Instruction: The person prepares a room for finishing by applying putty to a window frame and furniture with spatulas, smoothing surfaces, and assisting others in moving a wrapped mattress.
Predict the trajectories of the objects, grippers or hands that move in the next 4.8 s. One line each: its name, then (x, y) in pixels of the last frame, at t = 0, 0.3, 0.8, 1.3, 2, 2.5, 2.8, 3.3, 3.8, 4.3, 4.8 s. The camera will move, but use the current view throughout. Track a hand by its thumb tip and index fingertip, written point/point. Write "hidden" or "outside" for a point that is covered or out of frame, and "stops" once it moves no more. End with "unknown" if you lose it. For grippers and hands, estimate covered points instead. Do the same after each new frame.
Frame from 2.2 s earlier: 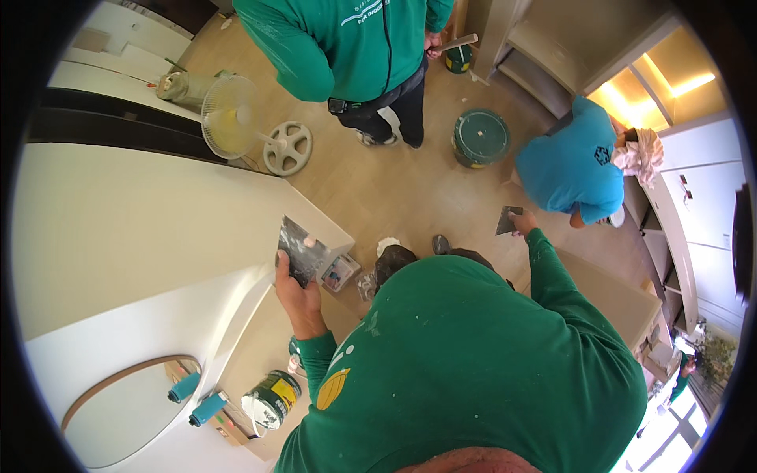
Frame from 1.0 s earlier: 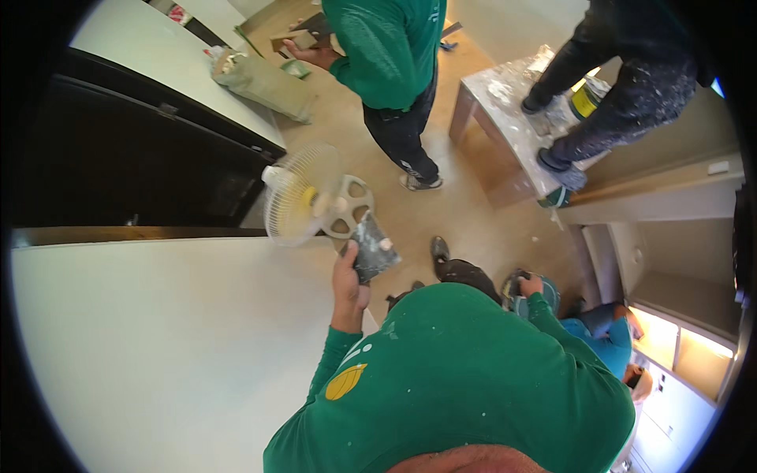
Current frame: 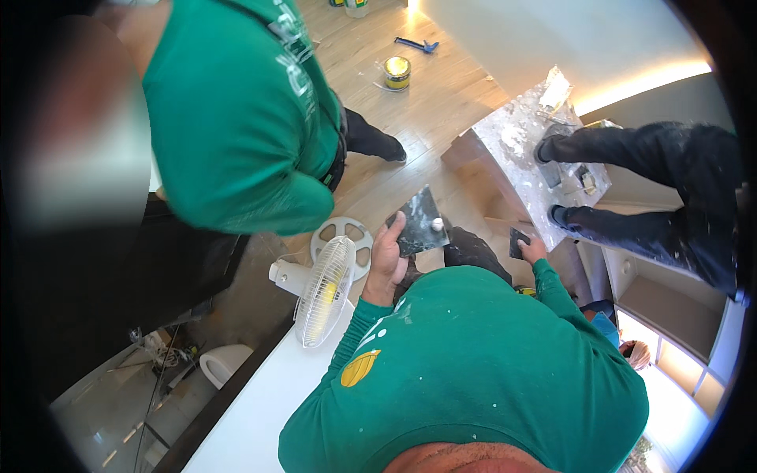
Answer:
putty-smeared metal scraper blade: (419, 223) (390, 177) (374, 141) (315, 88) (280, 69) (272, 74) (265, 78) (255, 87) (257, 93) (264, 85) (254, 56)
dark metal scraper blade: (519, 244) (520, 219) (495, 130) (495, 92) (404, 23) (300, 23) (273, 52) (254, 78) (248, 85) (246, 82) (248, 72)
left hand: (401, 214)/(414, 205) (364, 176)/(377, 168) (353, 147)/(361, 137) (298, 95)/(303, 91) (270, 78)/(271, 75) (269, 81)/(267, 80) (262, 82)/(259, 88) (254, 89)/(253, 96) (260, 90)/(259, 98) (266, 81)/(264, 88) (262, 51)/(251, 55)
right hand: (520, 240)/(524, 232) (519, 217)/(521, 213) (498, 127)/(500, 125) (491, 88)/(495, 90) (400, 20)/(403, 19) (305, 20)/(298, 22) (275, 52)/(267, 56) (258, 73)/(254, 79) (247, 82)/(244, 86) (242, 81)/(241, 83) (255, 72)/(255, 72)

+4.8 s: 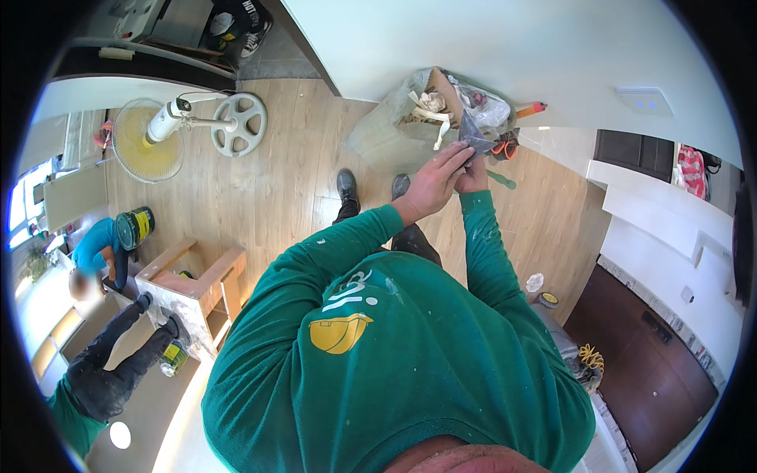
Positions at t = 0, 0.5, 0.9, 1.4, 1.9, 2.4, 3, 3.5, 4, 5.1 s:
putty-smeared metal scraper blade: (466, 154) (480, 152) (483, 140) (429, 107) (434, 142) (438, 114) (443, 85) (463, 106) (347, 206) (318, 314)
dark metal scraper blade: (475, 135) (490, 146) (491, 145) (505, 156) (463, 133) (502, 124) (493, 107) (496, 80) (484, 89) (348, 173)
left hand: (462, 172)/(471, 151) (468, 163)/(479, 140) (474, 157)/(483, 132) (415, 104)/(428, 110) (432, 135)/(439, 142) (427, 116)/(432, 95) (420, 86)/(415, 78) (443, 103)/(462, 111) (337, 212)/(346, 204) (319, 320)/(328, 319)
right hand: (467, 144)/(464, 144) (477, 152)/(477, 156) (481, 149)/(476, 150) (504, 170)/(506, 162) (467, 139)/(470, 116) (507, 119)/(496, 115) (504, 101)/(490, 99) (511, 76)/(492, 66) (498, 89)/(500, 87) (340, 171)/(347, 168)

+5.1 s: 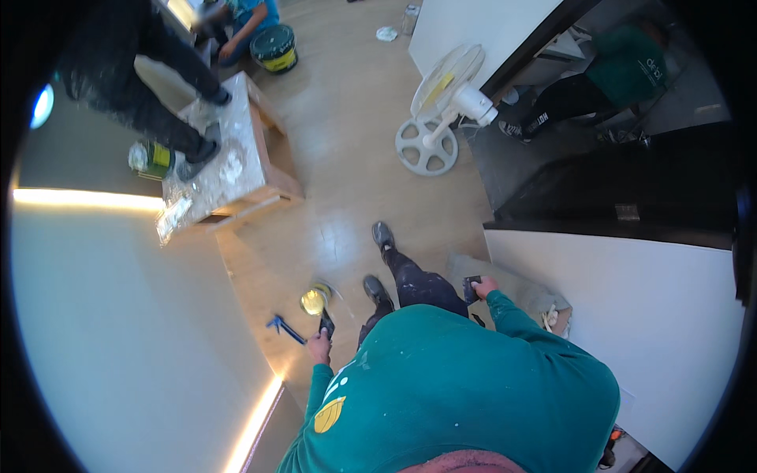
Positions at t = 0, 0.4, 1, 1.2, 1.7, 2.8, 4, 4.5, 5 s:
putty-smeared metal scraper blade: (326, 323) (284, 221) (291, 108) (300, 75) (268, 67) outside outside outside hidden
dark metal scraper blade: (472, 289) (419, 182) (346, 91) (364, 80) (403, 40) outside hidden outside outside
left hand: (323, 328)/(327, 334) (281, 222)/(287, 232) (287, 110)/(288, 112) (293, 77)/(294, 80) (265, 65)/(265, 73) outside outside outside outside
right hand: (473, 283)/(474, 285) (419, 175)/(422, 177) (351, 82)/(352, 88) (370, 74)/(367, 79) (408, 35)/(406, 39) outside outside outside outside

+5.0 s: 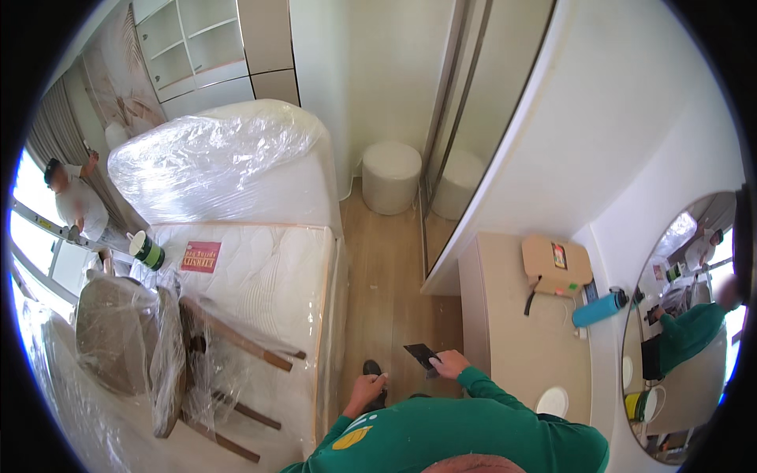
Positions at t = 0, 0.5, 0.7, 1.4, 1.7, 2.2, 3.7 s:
dark metal scraper blade: (422, 356) (400, 295) (400, 255) (392, 208) (391, 203) (380, 200) (185, 103)
left hand: (387, 375)/(383, 384) (344, 251)/(342, 256) (313, 189)/(314, 192) (293, 97)/(288, 98) (295, 96)/(290, 97) (291, 98)/(291, 98) (201, 300)/(196, 301)
right hand: (431, 360)/(438, 364) (409, 297)/(415, 302) (400, 256)/(408, 262) (396, 208)/(397, 214) (392, 204)/(392, 210) (384, 199)/(381, 205) (196, 108)/(198, 106)

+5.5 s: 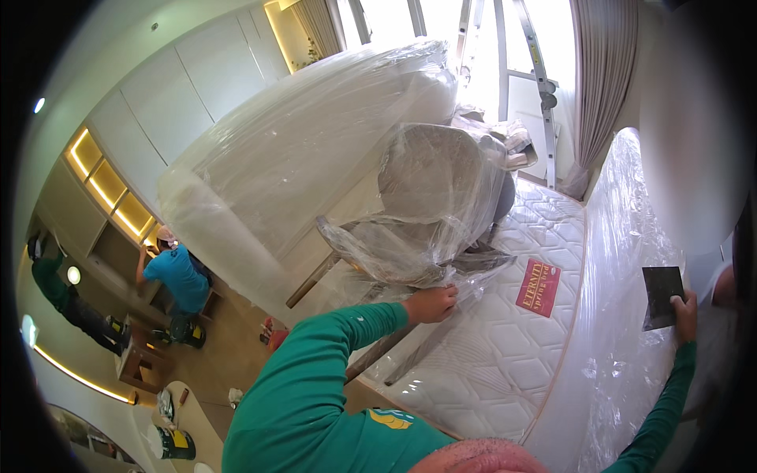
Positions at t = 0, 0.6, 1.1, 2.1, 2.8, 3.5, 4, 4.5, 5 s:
dark metal scraper blade: (664, 294) (661, 292) (656, 290) (652, 323) (647, 285) (634, 284) (636, 314) (626, 303) (633, 244)
left hand: (453, 309)/(450, 305) (451, 312)/(449, 306) (445, 312)/(442, 307) (435, 326)/(432, 322) (452, 311)/(446, 308) (453, 313)/(448, 306) (455, 310)/(450, 305) (449, 310)/(447, 306) (440, 303)/(438, 296)
right hand: (676, 301)/(678, 292) (666, 293)/(667, 294) (664, 293)/(661, 293) (648, 320)/(647, 317) (660, 314)/(660, 318) (655, 316)/(654, 317) (651, 334)/(650, 334) (630, 330)/(634, 336) (627, 264)/(631, 261)

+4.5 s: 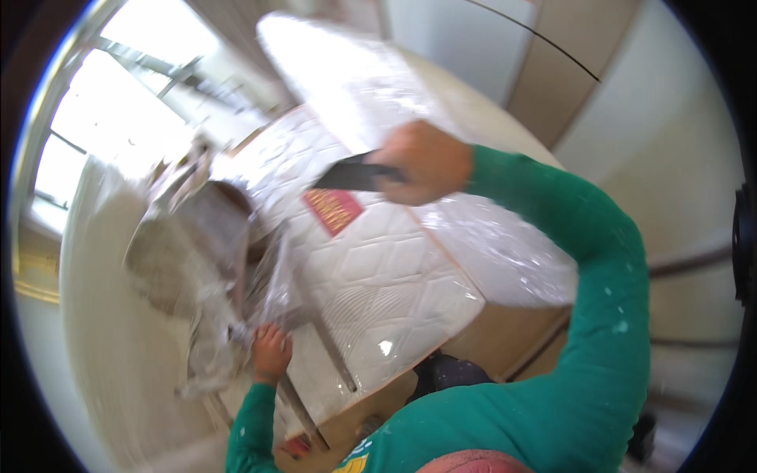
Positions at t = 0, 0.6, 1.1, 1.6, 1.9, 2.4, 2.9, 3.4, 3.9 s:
dark metal scraper blade: (352, 175) (290, 128) hidden hidden hidden hidden (329, 130) (319, 133) (327, 131)
left hand: (290, 336)/(285, 336) (280, 341)/(274, 338) (268, 335)/(262, 332) (272, 351)/(264, 348) (283, 346)/(273, 342) (286, 345)/(274, 339) (290, 340)/(278, 334) stops
right hand: (392, 182)/(404, 180) (308, 149)/(320, 133) unknown

